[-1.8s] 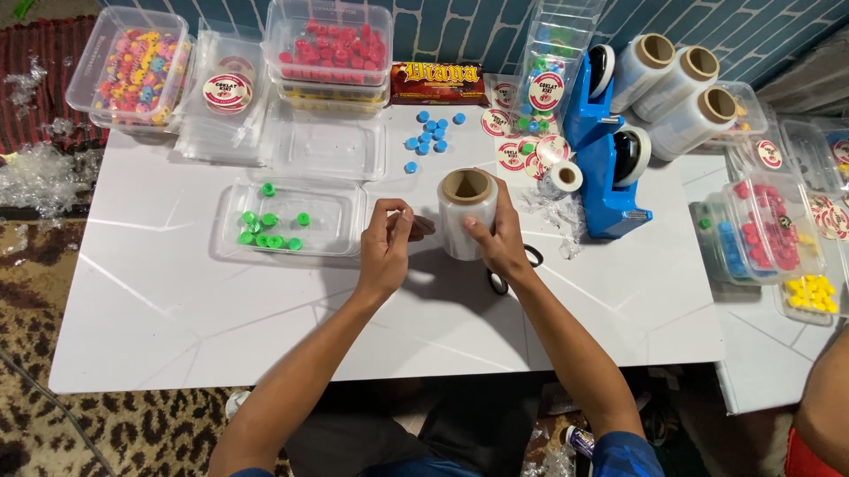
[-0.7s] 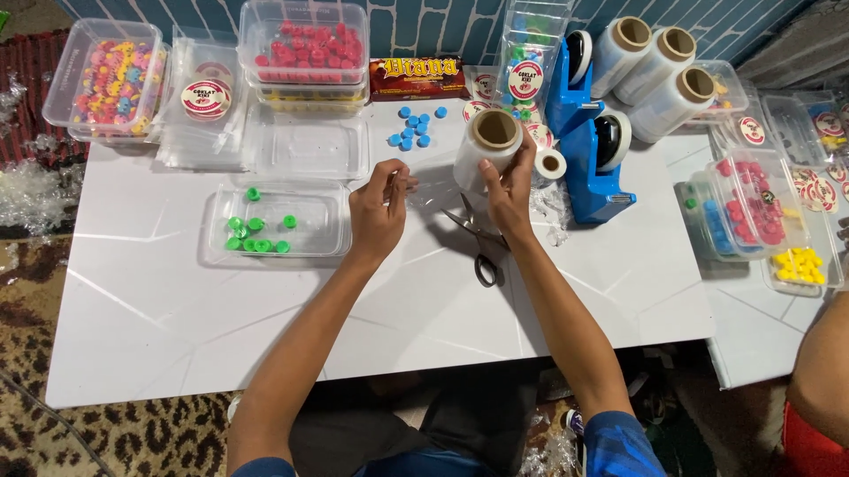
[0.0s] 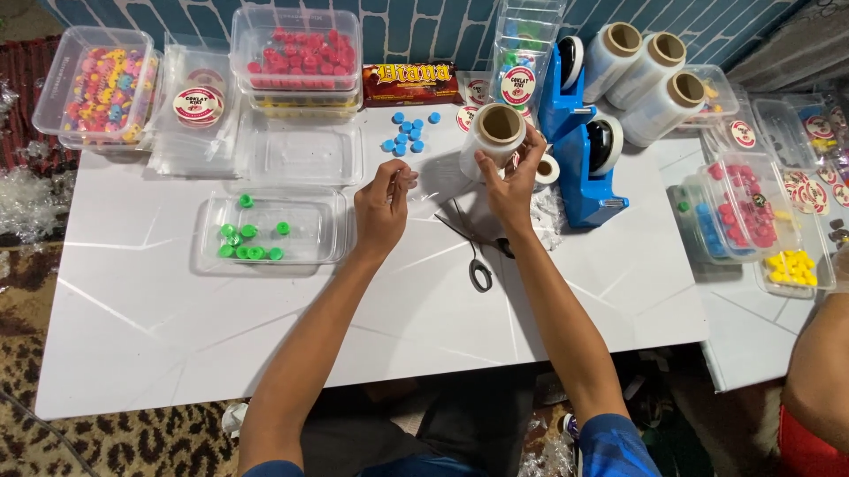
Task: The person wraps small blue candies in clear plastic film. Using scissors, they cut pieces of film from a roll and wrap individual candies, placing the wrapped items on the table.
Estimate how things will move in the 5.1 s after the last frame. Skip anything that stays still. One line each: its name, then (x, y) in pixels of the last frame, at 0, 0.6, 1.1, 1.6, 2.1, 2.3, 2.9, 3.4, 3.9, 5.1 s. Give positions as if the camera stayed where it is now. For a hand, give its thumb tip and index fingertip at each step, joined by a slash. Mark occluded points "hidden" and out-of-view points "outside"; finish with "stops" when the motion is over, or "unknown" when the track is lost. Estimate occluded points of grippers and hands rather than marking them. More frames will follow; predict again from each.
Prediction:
black-handled scissors: (475, 244) (475, 244) (471, 247) (516, 204) (511, 219) (510, 220) (506, 211) (507, 211) (513, 218) (504, 213)
right hand: (478, 153)/(525, 122) (470, 230)/(491, 206) (502, 278)/(498, 240) (526, 237)/(513, 203) (505, 235)/(509, 223) (499, 230)/(507, 224) (494, 226)/(501, 223) (497, 238)/(508, 224) (508, 237)/(516, 225) (498, 237)/(507, 225)

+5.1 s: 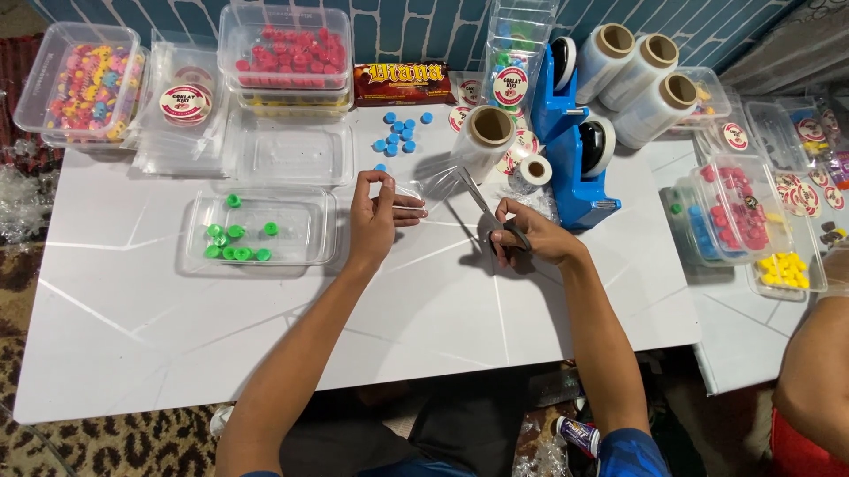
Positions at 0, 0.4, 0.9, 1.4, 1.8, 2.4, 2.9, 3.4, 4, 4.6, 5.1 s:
black-handled scissors: (491, 216) (501, 221) (490, 213) (492, 213) (489, 209) (490, 212) (486, 205) (486, 209) (494, 259) (487, 273) (487, 273)
right hand: (490, 239)/(499, 227) (498, 240)/(506, 228) (487, 236)/(495, 223) (489, 238)/(502, 223) (484, 234)/(494, 223) (488, 237)/(502, 221) (480, 226)/(490, 212) (480, 235)/(498, 211) (521, 294)/(516, 249) (465, 220)/(464, 209) (440, 192)/(427, 199)

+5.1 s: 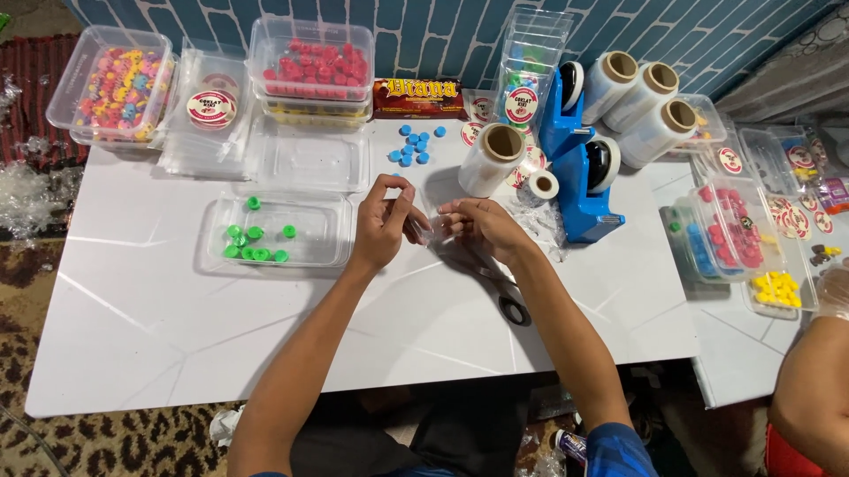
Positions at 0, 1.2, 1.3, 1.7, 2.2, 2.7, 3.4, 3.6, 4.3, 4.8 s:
piece of clear plastic film: (435, 229) (465, 244) (464, 245) (458, 240) (451, 231) (463, 224) (448, 218) (443, 218) (429, 218) (423, 216)
left hand: (409, 190)/(412, 195) (447, 229)/(444, 218) (434, 218)/(438, 215) (444, 226)/(435, 217) (434, 207)/(435, 210) (443, 220)/(447, 227) (413, 203)/(416, 205) (409, 206)/(409, 203) (402, 208)/(401, 208) (397, 204)/(398, 204)
right hand: (454, 203)/(441, 209) (462, 221)/(461, 221) (462, 223)/(460, 223) (464, 224)/(459, 222) (462, 223)/(460, 223) (491, 200)/(488, 199) (478, 197)/(477, 197) (472, 198)/(472, 198) (455, 225)/(439, 212) (459, 231)/(442, 218)

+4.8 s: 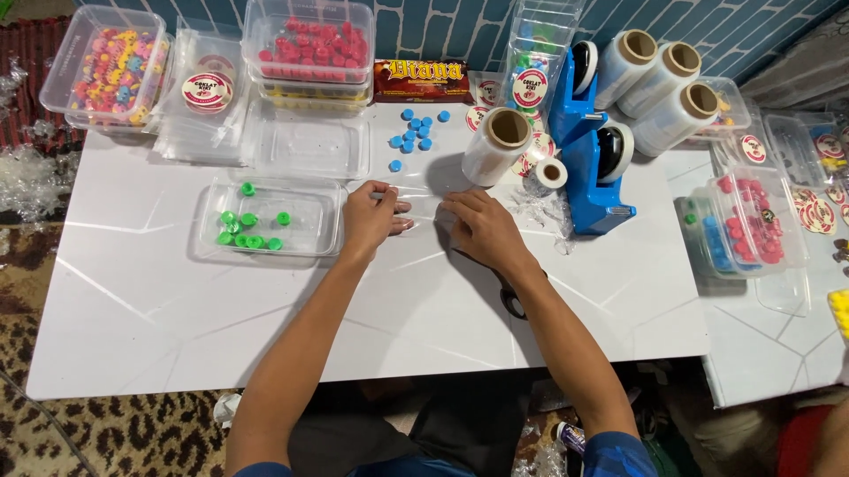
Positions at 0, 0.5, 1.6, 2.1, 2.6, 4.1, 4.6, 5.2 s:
black-handled scissors: (505, 288) (505, 288) (471, 268) (460, 267) (451, 261) (449, 251) (448, 245) (450, 232)
right hand: (460, 219)/(442, 206) (492, 221)/(475, 207) (499, 299)/(489, 279) (477, 272)/(485, 280) (459, 271)/(473, 275) (453, 264)/(468, 265) (455, 250)/(468, 253) (454, 239)/(466, 243)

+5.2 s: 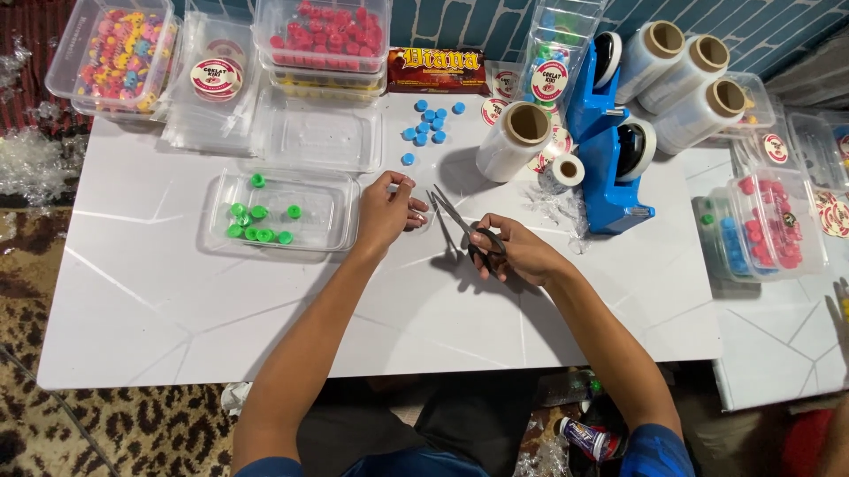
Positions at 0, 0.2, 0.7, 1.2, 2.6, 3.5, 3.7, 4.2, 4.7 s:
black-handled scissors: (468, 233) (467, 232) (466, 233) (466, 232) (459, 230) (459, 219) (459, 216) (453, 206) (454, 205)
right hand: (467, 236)/(479, 240) (465, 239)/(477, 240) (463, 244)/(476, 243) (462, 240)/(472, 241) (454, 245)/(470, 239) (452, 221)/(466, 225) (452, 216)/(466, 220) (445, 204)/(461, 213) (447, 214)/(469, 211)

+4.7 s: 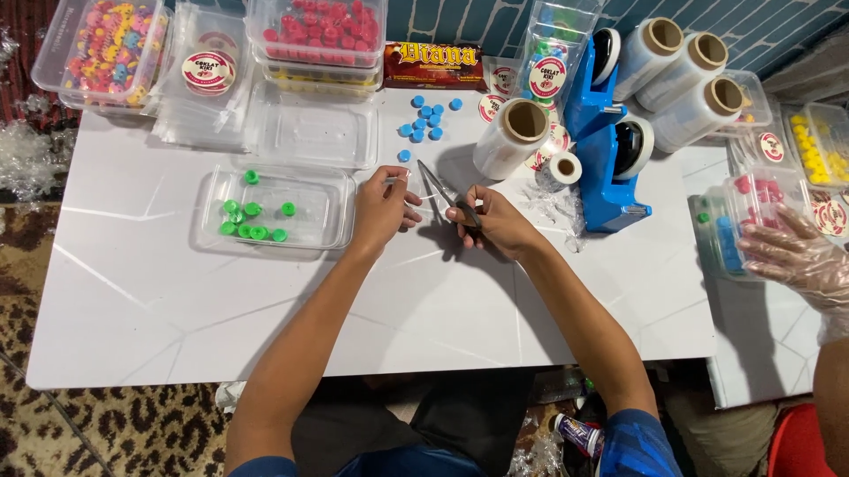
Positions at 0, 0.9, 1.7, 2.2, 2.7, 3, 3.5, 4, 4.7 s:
black-handled scissors: (451, 203) (498, 261) (499, 273) (499, 273) (515, 273) (538, 258) (548, 247) stops
piece of clear plastic film: (418, 193) (414, 182) (438, 195) (419, 176) (417, 176) (420, 174) (440, 187) (442, 190) (450, 197)
left hand: (402, 177)/(409, 176) (403, 169)/(407, 165) (439, 193)/(444, 178) (414, 182)/(419, 173) (408, 179)/(415, 169) (413, 178)/(421, 169) (427, 185)/(432, 174) (427, 188)/(429, 178) (315, 214)/(302, 207)
right hand: (445, 212)/(467, 209) (518, 297)/(519, 249) (468, 187)/(451, 202) (461, 253)/(477, 233) (530, 310)/(531, 269) (541, 290)/(549, 259) (473, 201)/(458, 205) (461, 180)/(452, 184) (472, 182)/(462, 187)

